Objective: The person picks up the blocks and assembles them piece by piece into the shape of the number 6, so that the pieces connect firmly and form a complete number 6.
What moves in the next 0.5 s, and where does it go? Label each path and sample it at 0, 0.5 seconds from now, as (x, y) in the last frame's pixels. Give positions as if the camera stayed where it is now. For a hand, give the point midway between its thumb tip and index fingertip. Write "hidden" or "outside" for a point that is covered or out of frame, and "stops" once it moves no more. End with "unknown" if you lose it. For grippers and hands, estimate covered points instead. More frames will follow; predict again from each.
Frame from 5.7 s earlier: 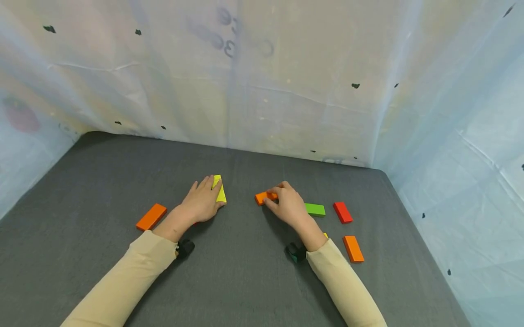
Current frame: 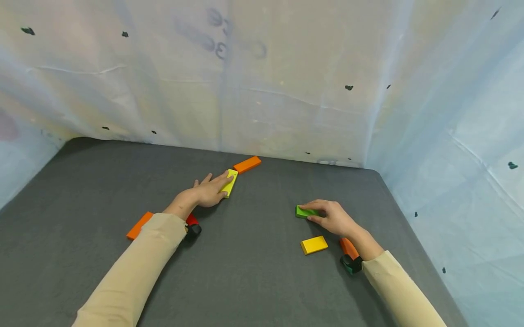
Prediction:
green block: (307, 212) (296, 207)
right hand: (301, 214) (289, 210)

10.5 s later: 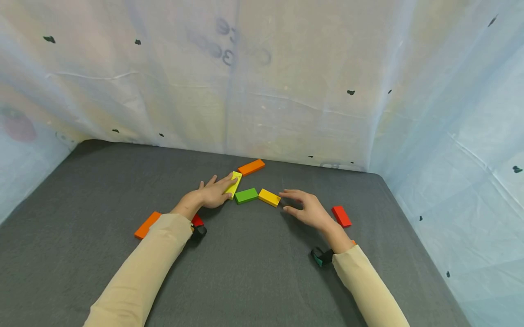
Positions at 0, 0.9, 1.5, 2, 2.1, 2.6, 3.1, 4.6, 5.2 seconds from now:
red block: (341, 216) (341, 216) (341, 216) (341, 218) (341, 218) (342, 218) (334, 218) (290, 217) (285, 216)
right hand: (279, 203) (314, 209) (330, 215) (333, 219) (333, 219) (334, 218) (327, 218) (281, 218) (280, 217)

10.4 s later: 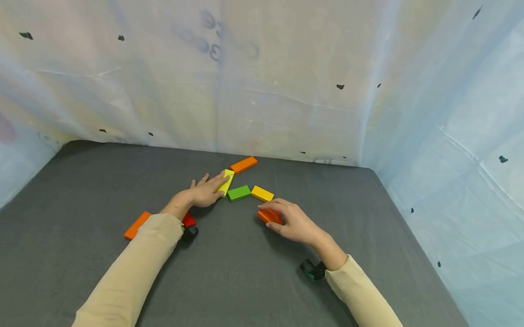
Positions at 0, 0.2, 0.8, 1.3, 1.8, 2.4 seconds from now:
orange block: (270, 217) (263, 219) (254, 222) stops
right hand: (259, 218) (251, 220) (243, 224) (248, 226) (269, 218) (266, 218)

